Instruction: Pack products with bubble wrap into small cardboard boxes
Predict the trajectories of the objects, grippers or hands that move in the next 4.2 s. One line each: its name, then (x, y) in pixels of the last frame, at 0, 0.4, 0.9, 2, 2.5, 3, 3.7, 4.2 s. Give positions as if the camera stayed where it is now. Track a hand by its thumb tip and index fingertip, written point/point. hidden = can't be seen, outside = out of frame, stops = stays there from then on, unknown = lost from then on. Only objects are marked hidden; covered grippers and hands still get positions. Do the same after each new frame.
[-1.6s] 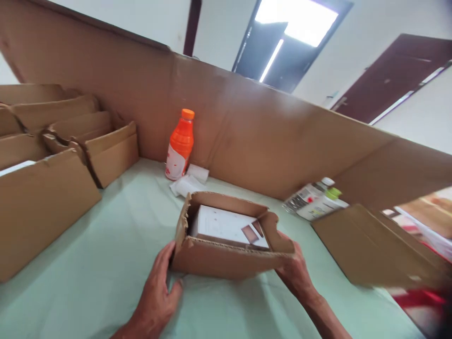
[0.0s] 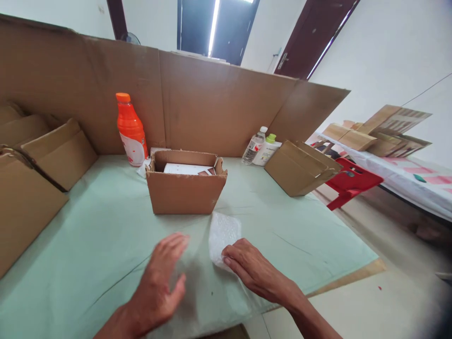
small bubble wrap piece: (225, 240) (220, 256) (220, 254) (204, 287) (198, 251) (186, 142) (165, 160) (161, 164)
left hand: (175, 269)/(185, 240) (198, 266)/(199, 243) (200, 280)/(208, 255) (193, 284)/(203, 274) (189, 260)/(199, 242) (164, 219)/(168, 213) stops
right hand: (226, 258)/(225, 267) (239, 257)/(234, 256) (226, 275)/(216, 265) (223, 278)/(219, 242) (208, 255)/(205, 236) (196, 149)/(201, 145) (171, 160)/(173, 163) (151, 163)/(158, 165)

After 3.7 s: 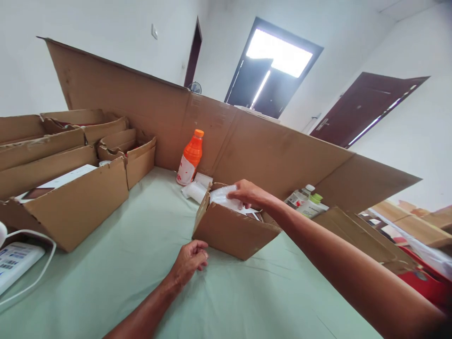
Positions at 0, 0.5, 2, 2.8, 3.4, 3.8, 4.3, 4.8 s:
small cardboard box with white carton: (233, 226) (233, 226) (233, 226) (218, 248) (155, 182) (155, 165) stops
small bubble wrap piece: (226, 197) (218, 197) hidden (188, 250) hidden hidden hidden hidden
left hand: (210, 253)/(209, 247) (210, 255)/(209, 248) (203, 250)/(198, 236) (195, 308)/(188, 278) (161, 229)/(151, 209) (156, 200)/(149, 186) (149, 199)/(143, 183) (146, 185)/(142, 165)
right hand: (228, 198)/(230, 201) (211, 195)/(216, 198) (309, 257)/(298, 246) (249, 252)/(239, 235) (159, 226)/(168, 201) (158, 196)/(162, 186) stops

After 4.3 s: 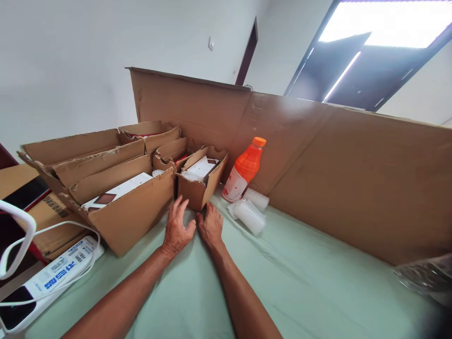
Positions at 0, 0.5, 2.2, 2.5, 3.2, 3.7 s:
left hand: (192, 218)/(187, 198) (190, 202)/(189, 179) outside outside outside/(281, 322) (262, 324)/(268, 289)
right hand: (200, 213)/(205, 203) (202, 215)/(204, 204) outside unknown

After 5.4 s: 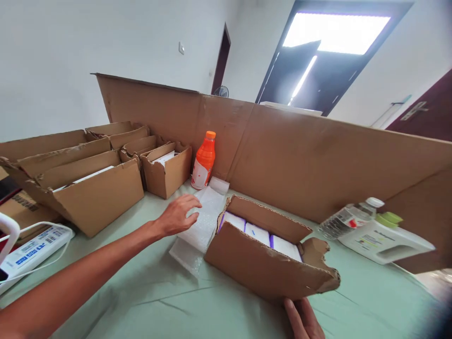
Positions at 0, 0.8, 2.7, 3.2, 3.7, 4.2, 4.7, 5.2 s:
small cardboard box with purple-white packs: (268, 250) (270, 257) (270, 250) (266, 262) (269, 264) stops
long bubble wrap sheet: (200, 224) (168, 222) (157, 231) (153, 234) (206, 318) (201, 305) (195, 328) (235, 301)
left hand: (194, 215)/(200, 210) (145, 212)/(148, 212) (174, 209)/(171, 199) (144, 226)/(141, 211) outside (165, 270)/(168, 243) (160, 299)/(162, 281) (179, 273)/(182, 270)
right hand: (285, 295)/(281, 287) (284, 295)/(280, 289) (284, 294)/(280, 286) (283, 296)/(279, 286) (304, 309)/(300, 292) outside/(241, 315) outside/(249, 305) outside/(292, 331)

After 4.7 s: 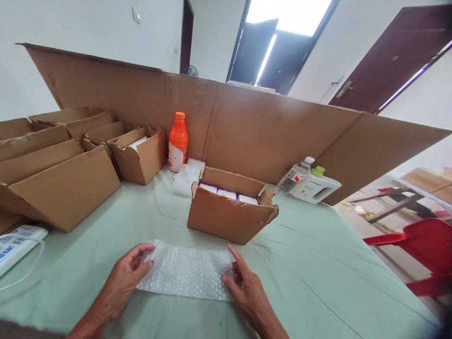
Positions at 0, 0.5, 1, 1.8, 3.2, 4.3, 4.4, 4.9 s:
small cardboard box with purple-white packs: (230, 207) (230, 207) (230, 207) (230, 207) (230, 207) (230, 207) (235, 210) (208, 226)
long bubble wrap sheet: (187, 271) (211, 237) (242, 189) (232, 191) (240, 196) (94, 178) stops
left hand: (154, 258)/(155, 248) (165, 226)/(168, 226) (206, 179)/(208, 183) (204, 183)/(205, 187) (227, 193)/(233, 192) (184, 207)/(183, 192) (197, 213)/(194, 196) (162, 284)/(154, 248)
right hand: (227, 275)/(227, 247) (261, 254)/(250, 245) (275, 195)/(268, 197) (268, 201)/(263, 204) (264, 200)/(259, 199) (268, 233)/(269, 216) (253, 226)/(255, 212) (231, 237)/(228, 230)

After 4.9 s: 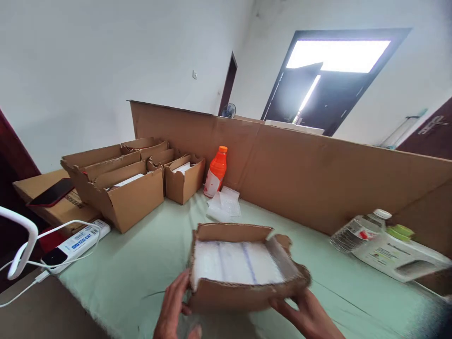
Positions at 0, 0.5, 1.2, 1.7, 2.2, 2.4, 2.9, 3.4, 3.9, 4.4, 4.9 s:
small cardboard box with purple-white packs: (244, 268) (158, 206) (152, 203) stops
long bubble wrap sheet: (237, 262) (237, 262) (237, 262) (237, 262) (237, 262) (237, 262) (237, 262) (160, 191) (223, 201) (222, 205) hidden
left hand: (189, 322)/(186, 275) (149, 258)/(140, 240) (148, 269)/(144, 254) (200, 238)/(199, 230) (194, 236)/(197, 230) (194, 235)/(199, 230) (193, 233)/(197, 222) stops
right hand: (270, 291)/(265, 281) (176, 230)/(183, 212) (168, 278)/(167, 257) unknown

